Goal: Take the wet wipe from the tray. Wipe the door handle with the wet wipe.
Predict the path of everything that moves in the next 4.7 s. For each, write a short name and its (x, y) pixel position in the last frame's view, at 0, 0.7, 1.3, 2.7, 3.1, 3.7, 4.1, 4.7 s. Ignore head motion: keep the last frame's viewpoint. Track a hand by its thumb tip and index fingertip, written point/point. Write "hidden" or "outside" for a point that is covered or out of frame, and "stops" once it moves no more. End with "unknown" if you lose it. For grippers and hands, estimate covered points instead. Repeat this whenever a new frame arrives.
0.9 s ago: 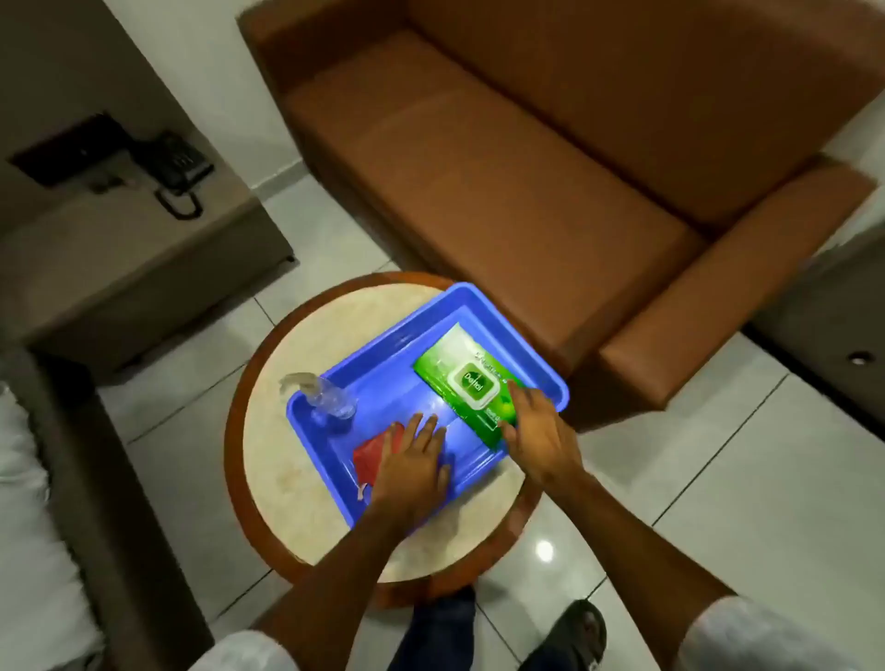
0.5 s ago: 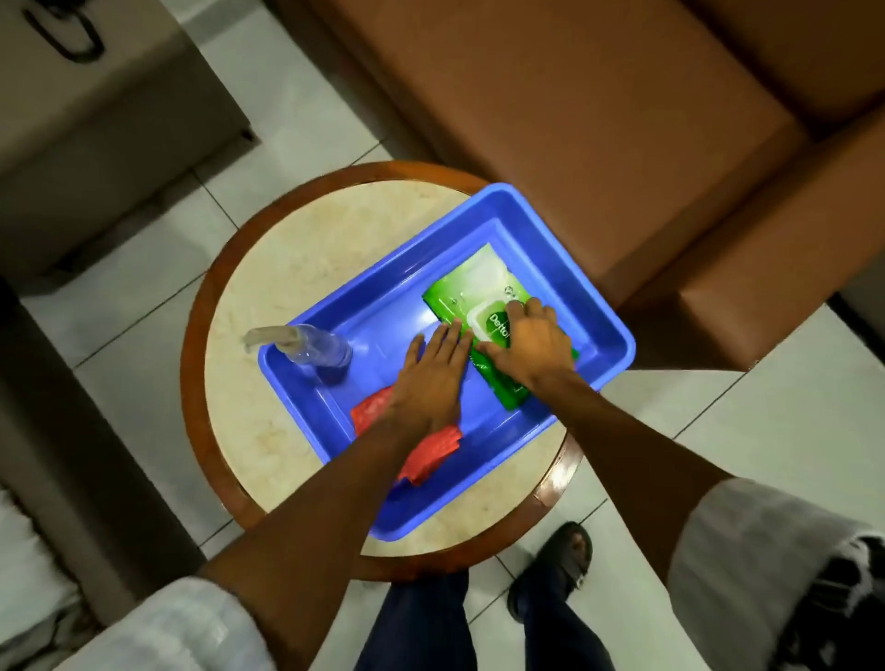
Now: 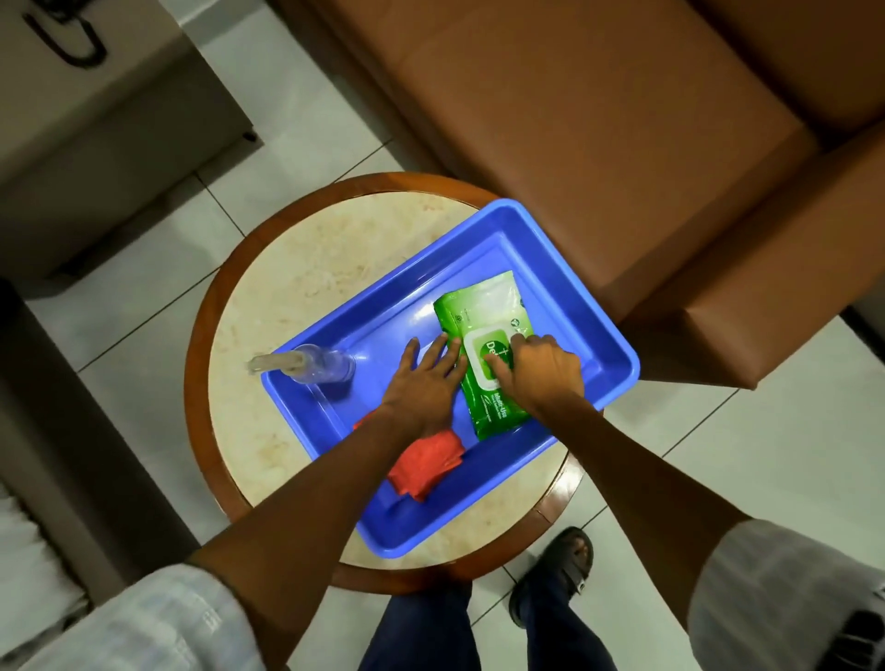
white wet wipe: hidden hidden hidden (581, 400) (578, 386) outside outside outside
green wet wipe pack: (489, 351) (488, 352) (487, 350) (521, 356) (527, 357) outside hidden hidden
left hand: (447, 400)/(465, 348) (473, 394)/(467, 354) (463, 400)/(468, 354) (519, 417)/(507, 360) (526, 384)/(522, 363) outside outside outside
right hand: (493, 354)/(519, 348) (502, 346)/(516, 340) (499, 368)/(518, 369) (588, 404)/(602, 414) (591, 401)/(605, 400) outside outside outside

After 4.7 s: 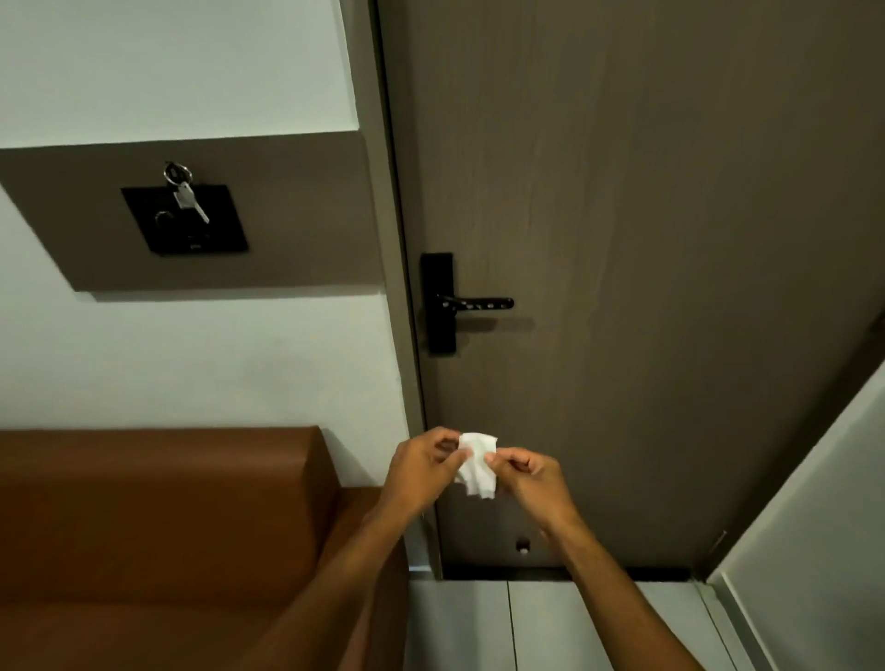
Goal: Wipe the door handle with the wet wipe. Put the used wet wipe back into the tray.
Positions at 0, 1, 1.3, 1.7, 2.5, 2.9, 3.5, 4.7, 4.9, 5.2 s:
white wet wipe: (477, 463) (487, 303) (458, 304) (499, 303) (462, 304) (514, 300) (441, 296) outside outside outside
left hand: (468, 451)/(463, 439) (410, 248)/(390, 205) (410, 248)/(389, 205) (409, 248)/(390, 204) (409, 248)/(389, 205) (409, 248)/(390, 204) (411, 250)/(392, 207) outside outside outside
right hand: (489, 459)/(483, 456) (467, 341)/(479, 313) (441, 349)/(448, 310) (479, 342)/(487, 309) (460, 369)/(450, 312) (501, 357)/(501, 307) (443, 356)/(432, 303) outside outside outside

